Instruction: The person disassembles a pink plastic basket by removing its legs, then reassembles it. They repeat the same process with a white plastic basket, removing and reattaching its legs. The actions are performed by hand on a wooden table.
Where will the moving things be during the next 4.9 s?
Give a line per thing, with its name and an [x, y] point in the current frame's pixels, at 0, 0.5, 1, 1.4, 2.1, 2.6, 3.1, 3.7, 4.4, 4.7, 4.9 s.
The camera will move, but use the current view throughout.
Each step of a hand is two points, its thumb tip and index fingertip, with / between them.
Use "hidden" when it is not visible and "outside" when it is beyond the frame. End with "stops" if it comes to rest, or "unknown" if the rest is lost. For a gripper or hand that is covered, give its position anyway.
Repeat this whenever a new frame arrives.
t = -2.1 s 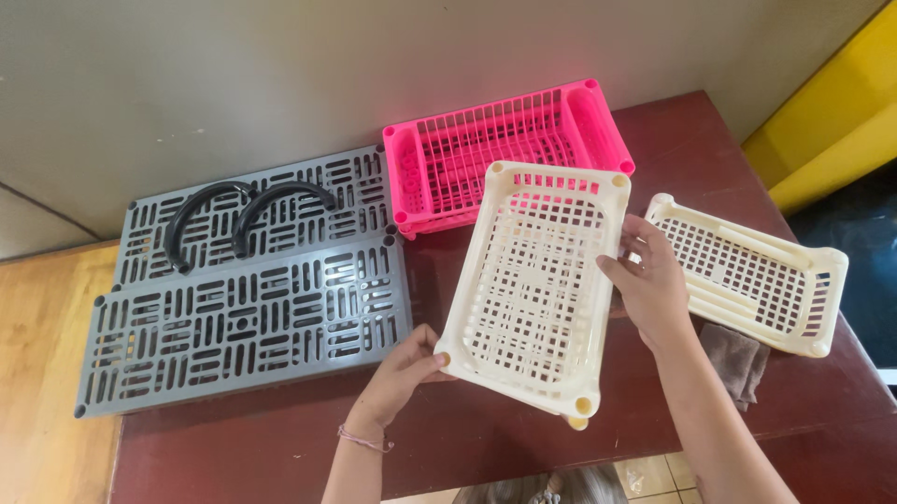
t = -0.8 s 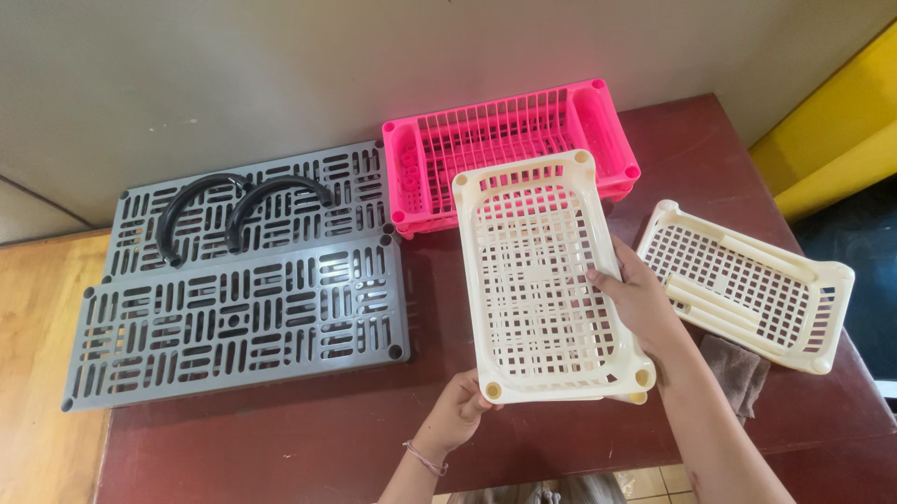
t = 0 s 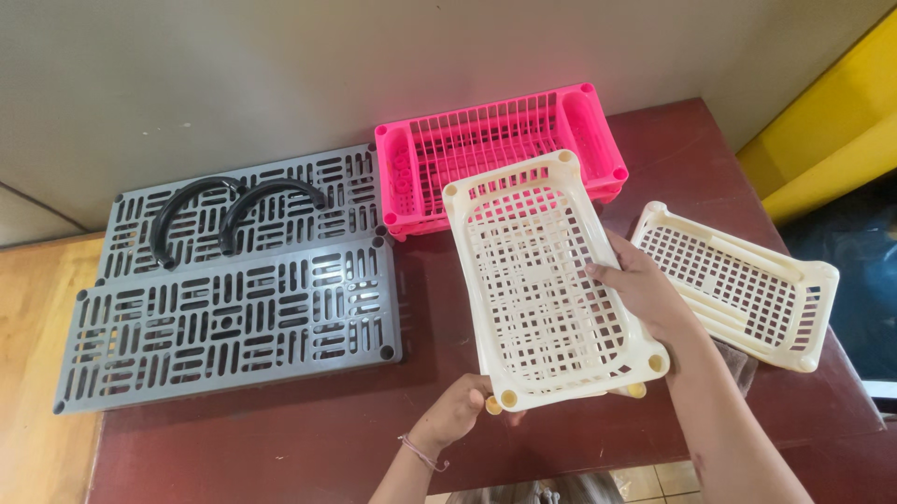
white plastic basket tray: [547, 280] [533, 294] [509, 283] [501, 262] [518, 248] [510, 257] [512, 256] [522, 251] [537, 216] [546, 204] [569, 198]
white plastic basket with legs: [544, 305] [531, 318] [511, 307] [505, 294] [512, 286] [509, 289] [506, 291] [511, 288] [508, 284] stops
left hand: [470, 391]/[513, 405] [458, 289]/[477, 277] [464, 316]/[468, 289] [484, 312]/[488, 288] [415, 329]/[423, 309] [398, 345]/[438, 308] [406, 341]/[444, 326] [413, 335]/[444, 343] [404, 312]/[432, 342] [437, 295]/[445, 295] [433, 289]/[424, 274]
right hand: [587, 269]/[582, 233] [570, 270]/[563, 230] [640, 260]/[667, 233] [595, 290]/[611, 255] [629, 251]/[632, 229] [627, 253]/[627, 234] [630, 250]/[629, 235] [642, 245]/[643, 229] [649, 239]/[651, 221] [660, 237]/[658, 219] [687, 242]/[683, 222]

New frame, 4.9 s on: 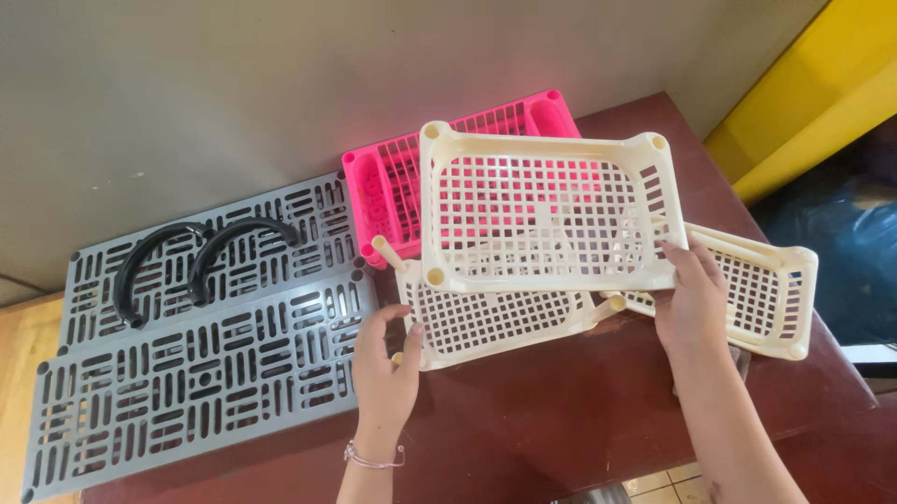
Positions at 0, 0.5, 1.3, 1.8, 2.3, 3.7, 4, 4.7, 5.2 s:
white plastic basket tray: [549, 213] [711, 229] [696, 278] [730, 285] stops
left hand: [418, 327]/[407, 312] [568, 353]/[557, 322] [559, 346]/[560, 326] [538, 353]/[537, 335] [439, 381]/[430, 381] [441, 350]/[432, 368] [425, 339]/[436, 359] [423, 339]/[436, 362] [432, 340]/[433, 366]
right hand: [673, 250]/[666, 229] [822, 281]/[821, 263] [795, 319]/[823, 305] [688, 298]/[703, 273] [508, 361]/[492, 332] [500, 368]/[478, 339] stops

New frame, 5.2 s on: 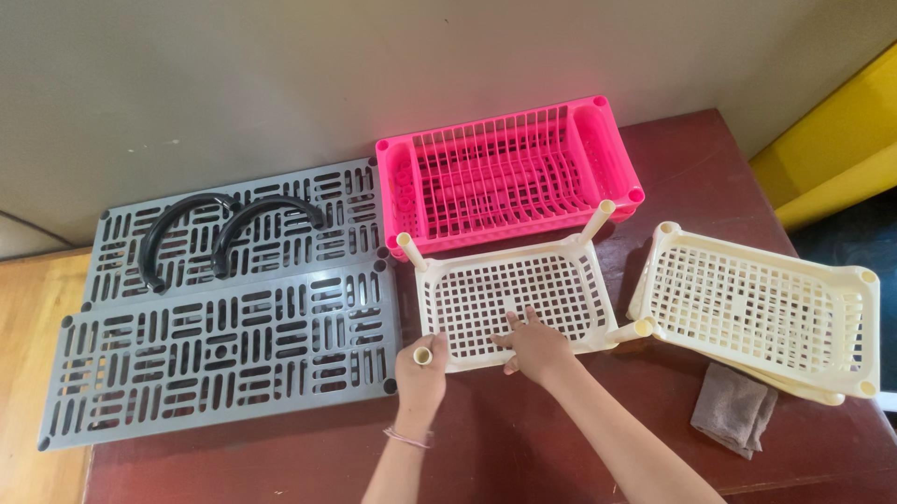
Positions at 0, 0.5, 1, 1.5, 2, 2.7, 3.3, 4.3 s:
white plastic tube leg: [423, 357] [425, 361] [425, 365] [414, 356] [434, 329] [639, 285] [727, 328] [728, 335]
left hand: [445, 336]/[444, 362] [450, 345]/[435, 370] [451, 352]/[437, 369] [441, 340]/[432, 364] [425, 315]/[432, 316] [576, 362]/[563, 326] [565, 368]/[568, 341] [575, 370]/[573, 353]
right hand: [513, 375]/[491, 338] [514, 376]/[490, 338] [513, 375]/[490, 338] [512, 375]/[492, 340] [508, 368]/[494, 343] [656, 326]/[652, 290] [674, 324]/[675, 291] [597, 367]/[583, 342]

